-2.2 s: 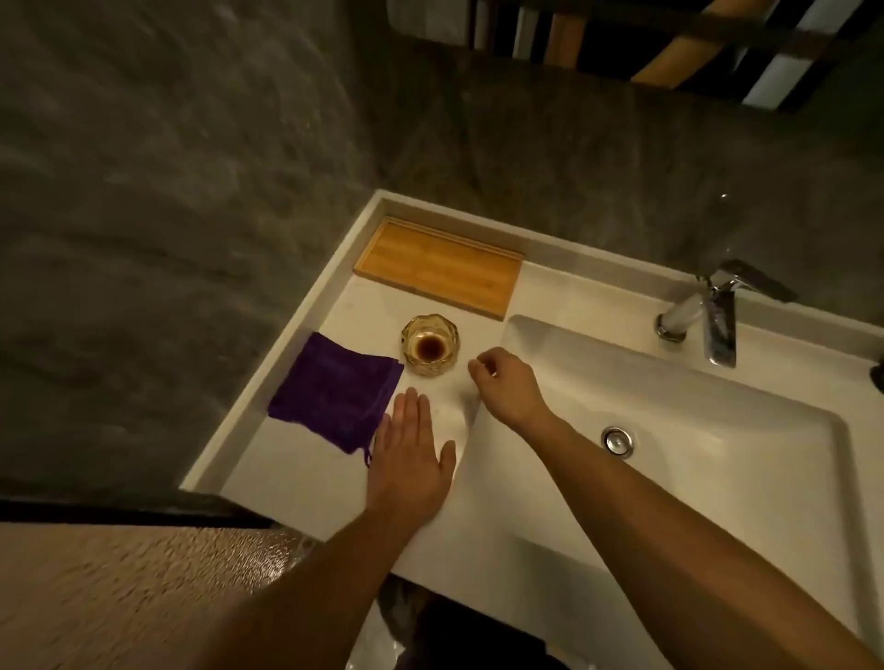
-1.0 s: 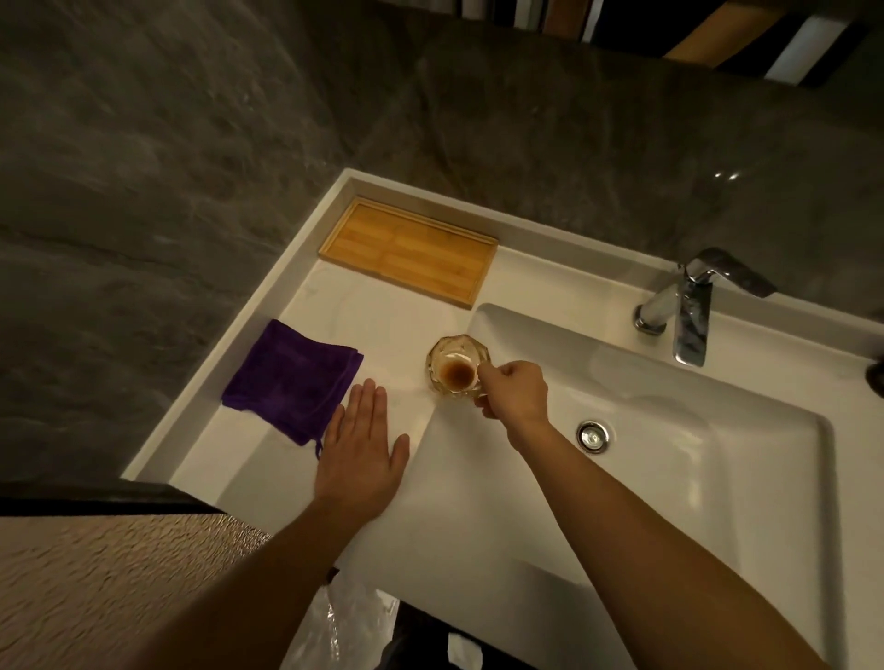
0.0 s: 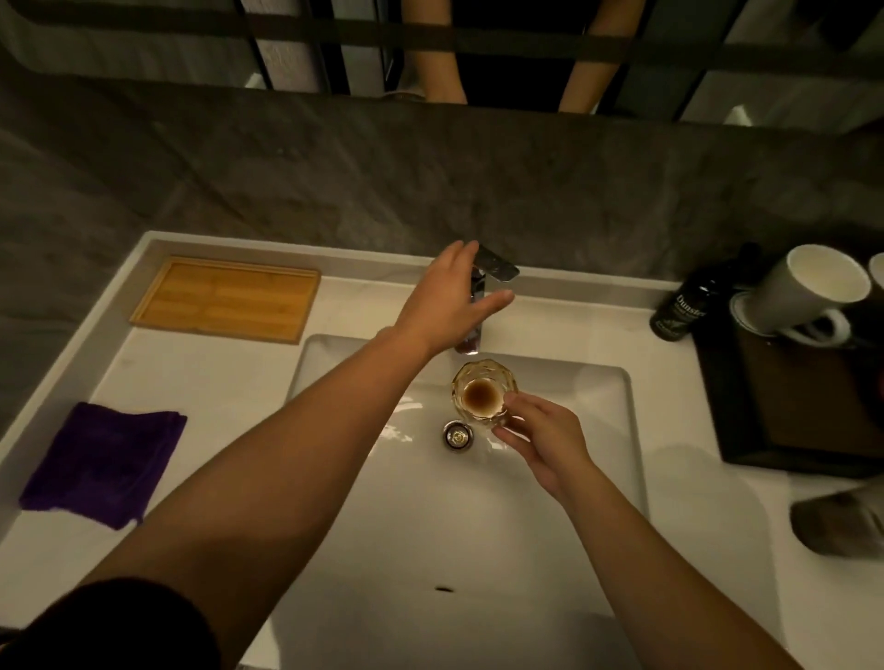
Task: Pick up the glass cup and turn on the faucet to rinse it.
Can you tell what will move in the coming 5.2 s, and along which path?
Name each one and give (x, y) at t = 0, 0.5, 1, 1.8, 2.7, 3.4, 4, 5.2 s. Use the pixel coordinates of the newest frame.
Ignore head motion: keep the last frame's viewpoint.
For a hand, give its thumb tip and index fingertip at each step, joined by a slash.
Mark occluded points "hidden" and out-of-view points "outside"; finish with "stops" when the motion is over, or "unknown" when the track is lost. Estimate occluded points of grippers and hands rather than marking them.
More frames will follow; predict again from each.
faceted glass cup: (483, 392) (483, 384) (475, 397) (463, 399) (462, 387) (464, 401) (463, 414) (460, 395)
left hand: (510, 292)/(475, 242) (507, 267)/(478, 247) (464, 271)/(456, 273) (437, 393)/(441, 395) (450, 390)/(452, 366) (449, 407)/(450, 404) (446, 388)/(463, 400) (442, 366)/(466, 382)
right hand: (504, 398)/(502, 398) (503, 390)/(500, 392) (497, 404)/(493, 404) (487, 403)/(480, 403) (483, 376)/(477, 357) (485, 396)/(472, 378) (475, 388)/(472, 375) (486, 368)/(460, 379)

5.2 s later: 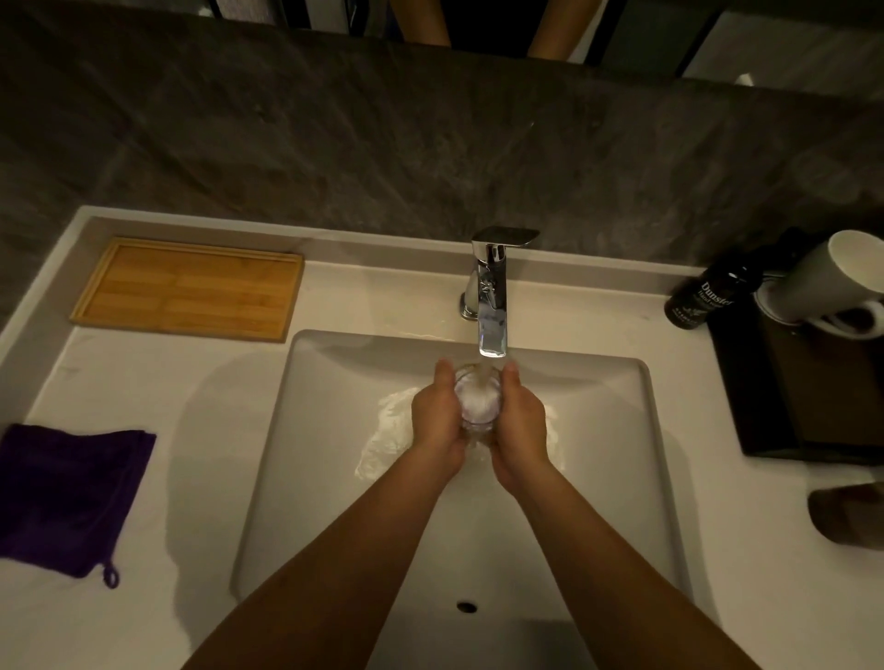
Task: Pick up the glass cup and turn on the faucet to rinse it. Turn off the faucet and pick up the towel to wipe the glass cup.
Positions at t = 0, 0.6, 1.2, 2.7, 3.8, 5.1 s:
faceted glass cup: (478, 398) (480, 412) (477, 414) (469, 410) (454, 449) (303, 430)
purple towel: (69, 497) (69, 497) (69, 497) (69, 497) (69, 497) outside
left hand: (454, 364)/(479, 382) (455, 386)/(481, 394) (468, 370)/(481, 390) (440, 375)/(466, 385) (448, 415)/(440, 440) (82, 448)/(96, 436)
right hand: (505, 367)/(474, 378) (508, 366)/(479, 380) (494, 365)/(473, 390) (521, 297)/(533, 238) (480, 399)/(474, 448) (319, 430)/(323, 424)

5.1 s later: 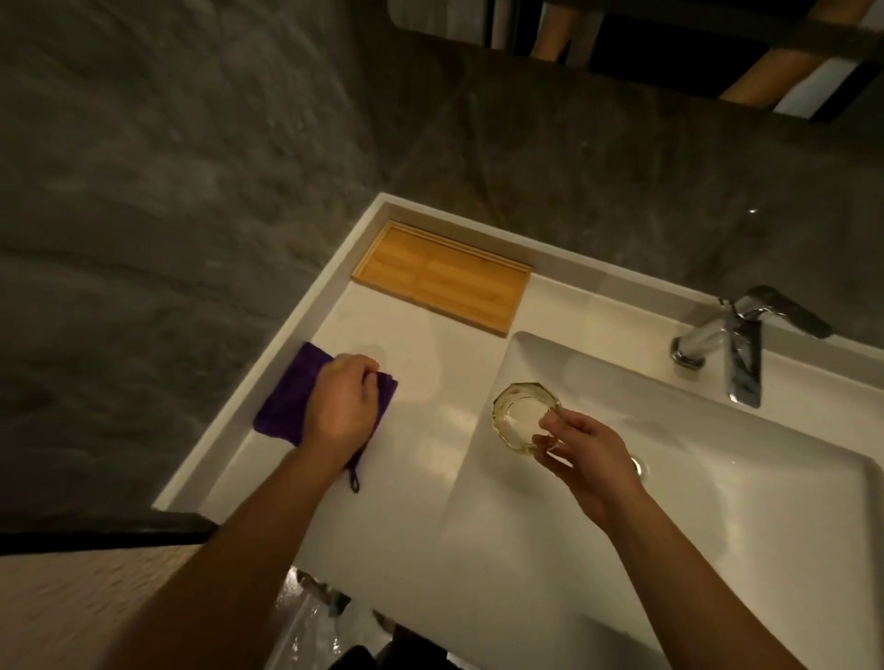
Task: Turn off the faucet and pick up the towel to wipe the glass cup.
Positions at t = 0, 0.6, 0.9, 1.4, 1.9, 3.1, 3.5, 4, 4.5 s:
faceted glass cup: (526, 417) (460, 399) (459, 399) hidden hidden (472, 394) (478, 388) (481, 393) (503, 380)
purple towel: (315, 402) (328, 417) (363, 366) (487, 386) (480, 395) (502, 384) (503, 374) (507, 382) (523, 389)
left hand: (365, 375)/(370, 370) (345, 384)/(327, 387) (381, 336)/(368, 344) (490, 410)/(489, 397) (477, 393)/(465, 365) (433, 350)/(508, 365) (442, 349)/(508, 368) (457, 349)/(496, 356) (499, 357)/(496, 333)
right hand: (544, 421)/(543, 417) (477, 403)/(474, 401) (479, 398)/(474, 403) (493, 412)/(480, 404) (518, 370)/(489, 377) (479, 449)/(485, 364) (485, 409)/(476, 397) (515, 386)/(479, 373) (521, 392)/(511, 372)

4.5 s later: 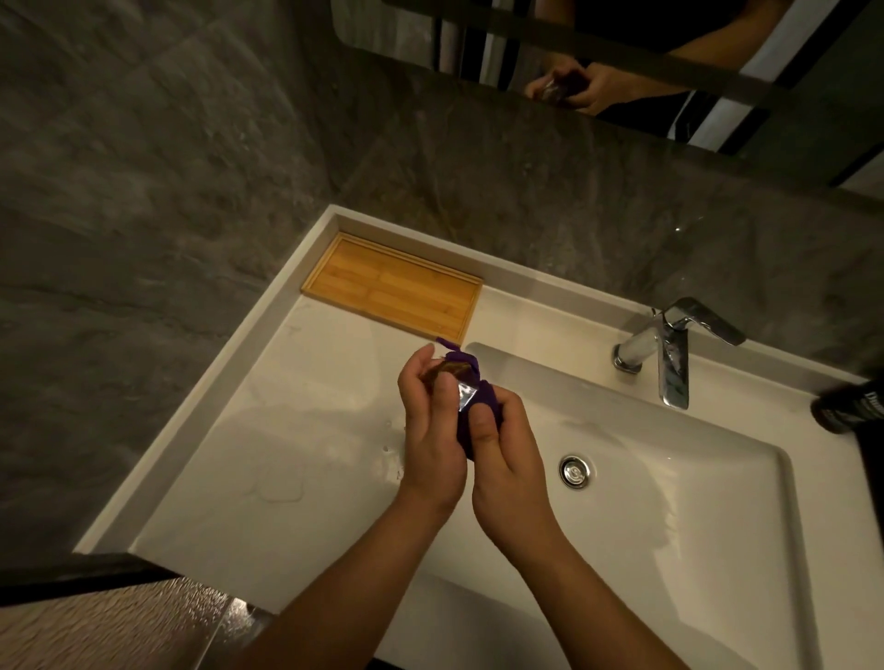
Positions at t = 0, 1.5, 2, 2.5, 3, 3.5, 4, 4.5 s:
faceted glass cup: (456, 395) (475, 406) (475, 396) (480, 387) (495, 434) (512, 443) (513, 417) (514, 391)
purple towel: (475, 405) (493, 405) (492, 426) (496, 422) (517, 447) (530, 423) (504, 391) (525, 397)
left hand: (451, 374)/(448, 349) (445, 360)/(493, 374) (464, 375)/(481, 366) (480, 381)/(481, 363) (519, 392)/(506, 379) (532, 401)/(506, 420) (455, 370)/(496, 379) (483, 368)/(515, 372)
right hand: (473, 406)/(463, 387) (495, 405)/(475, 395) (504, 390)/(474, 390) (503, 383)/(476, 400) (509, 373)/(487, 399) (571, 385)/(531, 392) (510, 412)/(489, 392) (555, 374)/(548, 332)

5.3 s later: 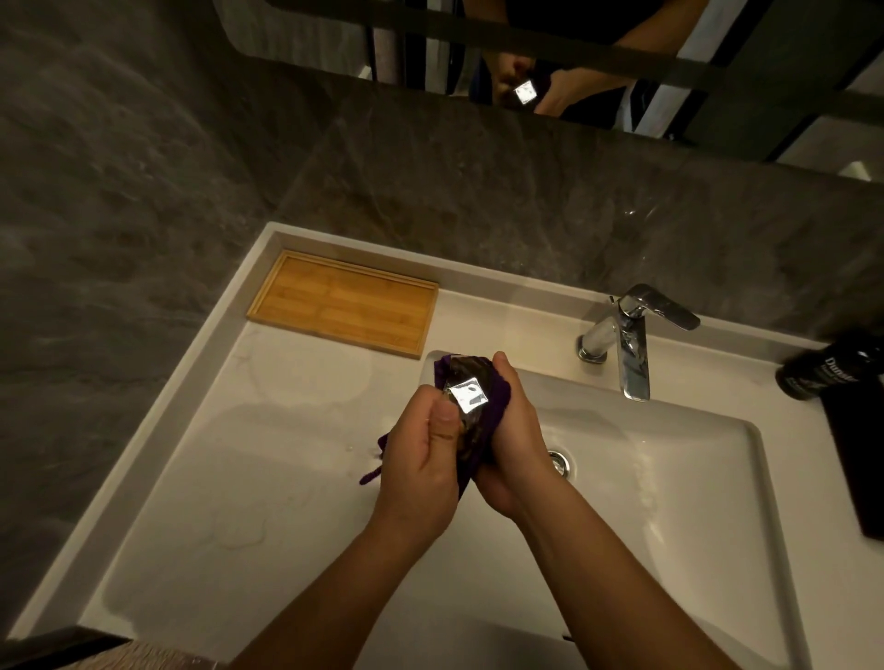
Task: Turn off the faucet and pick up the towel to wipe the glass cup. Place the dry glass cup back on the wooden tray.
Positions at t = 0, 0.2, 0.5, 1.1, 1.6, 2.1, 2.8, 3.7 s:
faceted glass cup: (467, 394) (457, 388) (405, 388) (223, 416) (246, 407) (315, 372) (347, 296) (340, 294)
purple towel: (478, 421) (471, 425) (432, 446) (339, 408) (328, 432) stops
left hand: (448, 401)/(472, 417) (443, 396)/(460, 421) (412, 401)/(423, 414) (225, 423)/(226, 452) (264, 438)/(264, 442) (329, 406)/(321, 390) (296, 359)/(255, 336) (301, 364)/(256, 336)
right hand: (500, 353)/(446, 372) (480, 370)/(434, 388) (436, 408)/(412, 395) (268, 445)/(264, 407) (273, 382)/(281, 416) (338, 381)/(337, 392) (367, 303)/(369, 314) (361, 302)/(361, 309)

